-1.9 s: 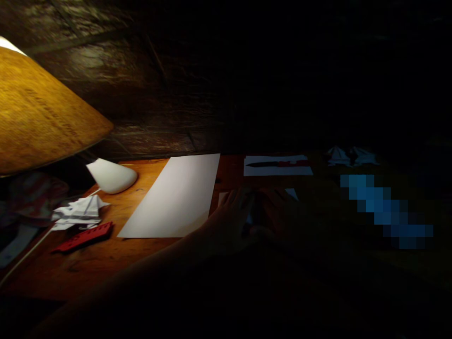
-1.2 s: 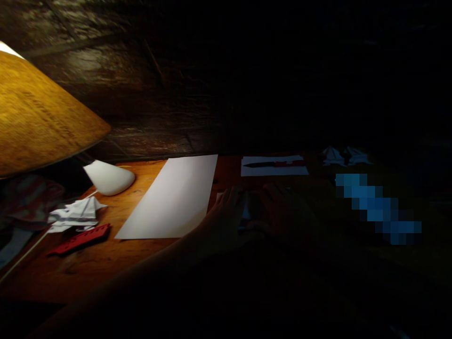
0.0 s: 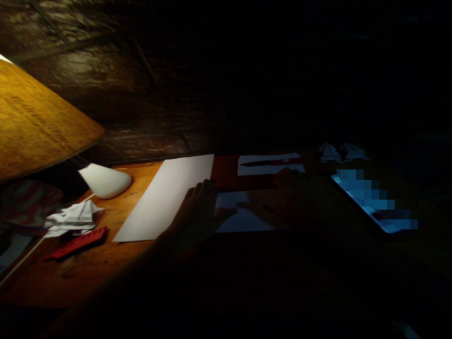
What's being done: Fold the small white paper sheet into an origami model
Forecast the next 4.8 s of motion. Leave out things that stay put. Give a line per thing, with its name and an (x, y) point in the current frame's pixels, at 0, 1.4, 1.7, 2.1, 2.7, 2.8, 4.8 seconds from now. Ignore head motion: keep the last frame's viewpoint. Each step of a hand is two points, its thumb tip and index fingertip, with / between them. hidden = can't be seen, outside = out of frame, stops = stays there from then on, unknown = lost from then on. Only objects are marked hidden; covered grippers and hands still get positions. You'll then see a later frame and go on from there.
small white folded paper sheet: (251, 211) (259, 199) (253, 199) (256, 202) (281, 258) (299, 293) (244, 214)
left hand: (233, 207)/(218, 196) (217, 183)/(222, 178) (230, 201)/(235, 199) (220, 195)/(231, 197) (207, 182)/(205, 177) (207, 182)/(205, 177) unknown
right hand: (257, 206)/(273, 188) (264, 186)/(266, 191) (263, 187)/(264, 196) (264, 189)/(267, 199) (273, 230)/(280, 226) (273, 240)/(280, 234) (250, 220)/(250, 194)

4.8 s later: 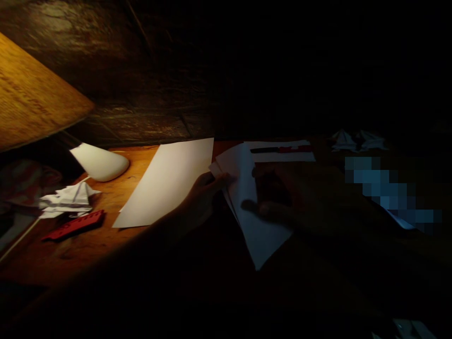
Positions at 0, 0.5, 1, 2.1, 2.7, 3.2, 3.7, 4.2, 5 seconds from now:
small white folded paper sheet: (249, 202) (259, 204) (261, 198) (248, 191) (250, 193) (258, 206) (265, 192) (262, 190) (261, 190)
right hand: (255, 209)/(256, 182) (276, 178)/(275, 176) (282, 169)/(281, 162) (260, 185)/(257, 184) (265, 182)/(265, 190) (275, 178)/(267, 182) (273, 179)/(277, 179) (273, 174)/(280, 163) (273, 177)/(278, 172)

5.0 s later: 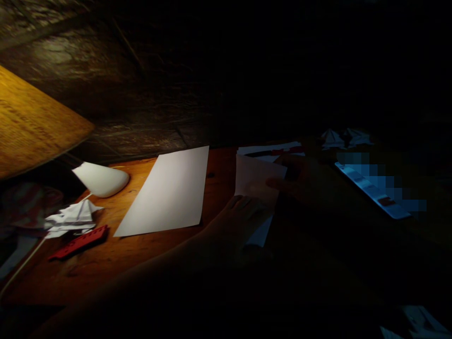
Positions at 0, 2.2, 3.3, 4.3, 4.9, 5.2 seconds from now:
small white folded paper sheet: (257, 193) (260, 192) (241, 213) (248, 191) (250, 195) (258, 214)
left hand: (271, 252)/(276, 213) (274, 251)/(271, 214) (236, 238)/(225, 238) (233, 191)/(236, 191) (232, 193)/(236, 190) (231, 195)/(234, 191)
right hand: (267, 180)/(272, 174) (267, 195)/(268, 187) (256, 222)/(241, 193) (263, 186)/(260, 186) (265, 182)/(264, 188) (270, 179)/(266, 186)

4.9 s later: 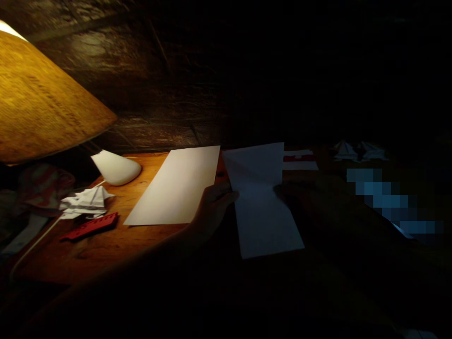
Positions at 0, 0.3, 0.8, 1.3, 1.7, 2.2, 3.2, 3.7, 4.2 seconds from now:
small white folded paper sheet: (260, 198) (267, 217) (269, 224) (256, 203) (251, 214) (251, 218) (252, 217) (251, 218) (256, 212)
left hand: (243, 194)/(247, 191) (242, 196)/(245, 192) (253, 203)/(248, 190) (250, 206)/(240, 190) (248, 202)/(241, 209) (245, 201)/(242, 207) (244, 203)/(243, 211) (245, 202)/(243, 210) (238, 193)/(242, 195)
right hand: (276, 187)/(274, 192) (282, 184)/(277, 190) (280, 190)/(268, 196) (266, 197)/(266, 199) (265, 203)/(264, 208) (265, 204)/(269, 216) (266, 203)/(271, 218) (272, 204)/(271, 217) (277, 196)/(273, 206)

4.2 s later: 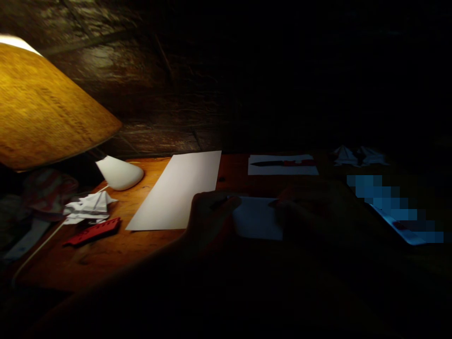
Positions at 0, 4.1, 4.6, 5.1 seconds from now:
small white folded paper sheet: (257, 218) (262, 216) (264, 213) (262, 228)
left hand: (240, 199)/(244, 201) (229, 198)/(229, 201) (233, 198)/(235, 200) (237, 198)/(232, 208)

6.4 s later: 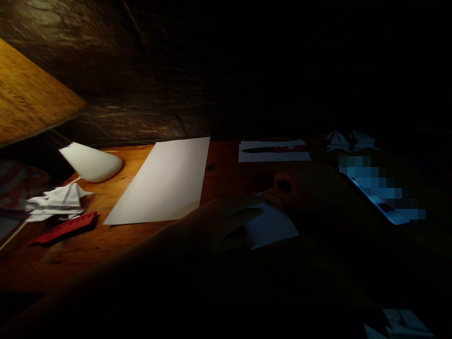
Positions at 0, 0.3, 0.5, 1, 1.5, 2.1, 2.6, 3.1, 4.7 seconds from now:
small white folded paper sheet: (268, 222) (269, 221) (268, 223) (259, 229) (256, 228) (255, 226) (252, 223) (252, 220) (257, 222)
left hand: (250, 245)/(265, 213) (250, 246)/(265, 213) (250, 250)/(265, 214) (245, 262)/(258, 222) (235, 275)/(262, 213) (222, 292)/(253, 234) (233, 266)/(248, 237) unknown
right hand: (267, 190)/(277, 193) (268, 189)/(276, 186) (265, 193)/(267, 189) (262, 227)/(258, 204) (257, 231)/(256, 201) (253, 231)/(252, 199) (254, 233)/(252, 202) (254, 230)/(253, 201) (263, 227)/(254, 199)

